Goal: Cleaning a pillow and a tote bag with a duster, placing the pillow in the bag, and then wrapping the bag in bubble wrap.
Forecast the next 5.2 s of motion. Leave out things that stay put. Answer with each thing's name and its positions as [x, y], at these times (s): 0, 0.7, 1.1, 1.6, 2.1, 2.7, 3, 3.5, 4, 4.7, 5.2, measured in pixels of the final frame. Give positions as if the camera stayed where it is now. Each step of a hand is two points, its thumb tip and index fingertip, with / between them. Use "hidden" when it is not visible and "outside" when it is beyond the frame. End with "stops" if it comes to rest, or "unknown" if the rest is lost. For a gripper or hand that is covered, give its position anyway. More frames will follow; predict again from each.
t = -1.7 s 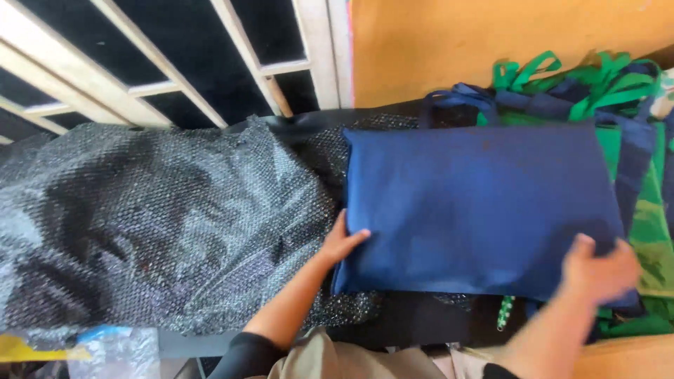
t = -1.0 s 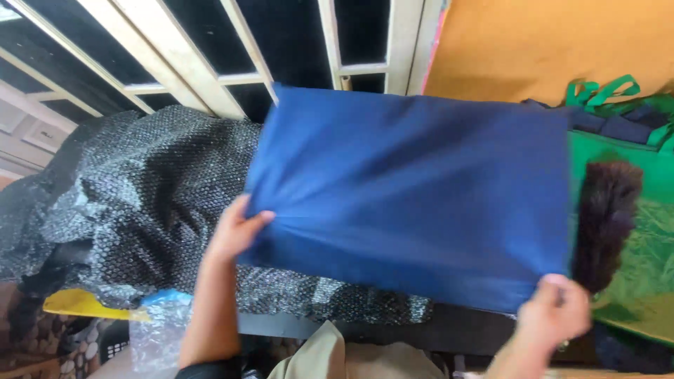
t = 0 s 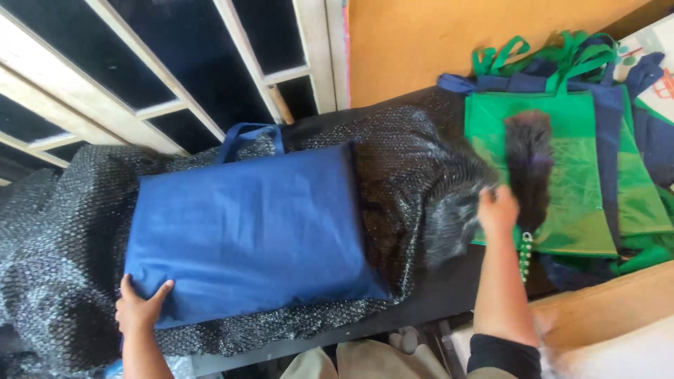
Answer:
blue tote bag with pillow inside: [251, 234] [313, 227] [319, 226] [323, 220] [342, 212] stops
black bubble wrap sheet: [405, 205] [471, 190] [446, 186] [446, 186] [446, 186] [180, 265] [176, 265] [450, 189] [449, 184] [448, 188] [450, 190]
left hand: [172, 282]/[125, 276] [239, 283]/[195, 280] [238, 281]/[208, 282] [212, 287]/[191, 281] [137, 337]/[128, 367] [127, 352]/[131, 351] [175, 338]/[177, 335] [290, 317]/[288, 305] [231, 326]/[202, 320] [218, 315]/[201, 305] [249, 284]/[261, 225]
right hand: [487, 190]/[493, 197] [615, 201]/[665, 205] [403, 211]/[420, 200] [406, 205]/[423, 195] [271, 313]/[250, 279] [266, 309]/[234, 297] [243, 299]/[240, 278] [283, 284]/[282, 264] [295, 286]/[304, 277] [297, 304]/[305, 295] [262, 308]/[271, 283]

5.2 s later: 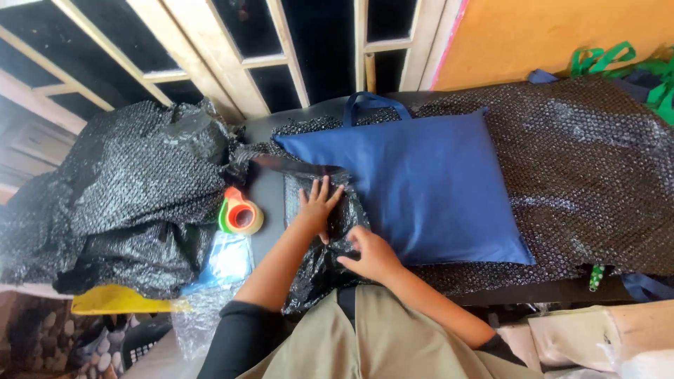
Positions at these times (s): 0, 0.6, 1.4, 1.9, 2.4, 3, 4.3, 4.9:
blue tote bag with pillow inside: [411, 192] [411, 192] [411, 192] [411, 192] [411, 192] [413, 183] [406, 112] [406, 112]
black bubble wrap sheet: [537, 184] [537, 176] [524, 175] [523, 176] [536, 179] [536, 179] [524, 184] [394, 187]
left hand: [322, 240]/[342, 188] [276, 170]/[271, 172] [284, 116]/[279, 122] [310, 203]/[296, 180] [338, 246]/[326, 221] [342, 247]/[318, 219] [341, 248]/[312, 216] [331, 223]/[330, 210]
right hand: [341, 261]/[351, 240] [339, 241]/[344, 208] [339, 241]/[343, 205] [345, 236]/[343, 206] [414, 205]/[412, 181] [481, 203]/[499, 210] outside [359, 278]/[352, 273]

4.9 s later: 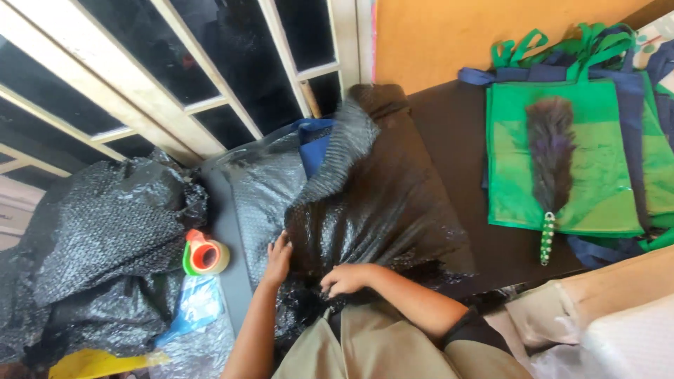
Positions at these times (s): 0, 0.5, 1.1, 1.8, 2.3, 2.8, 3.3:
blue tote bag with pillow inside: [314, 149] [314, 149] [314, 149] [314, 149] [314, 149] [314, 149] [313, 122]
black bubble wrap sheet: [353, 200] [345, 200] [347, 203] [345, 208] [345, 205] [343, 214] [342, 208]
left hand: [295, 247]/[294, 234] [294, 238]/[295, 243] [293, 247]/[297, 228] [299, 248]/[290, 234] [299, 249]/[289, 234] [281, 257]/[272, 245] [274, 266]/[257, 269]
right hand: [328, 297]/[321, 293] [338, 305]/[333, 300] [379, 298]/[376, 284] [386, 303]/[386, 300] [340, 306]/[333, 303] [370, 253]/[365, 246] [436, 196]/[450, 199]

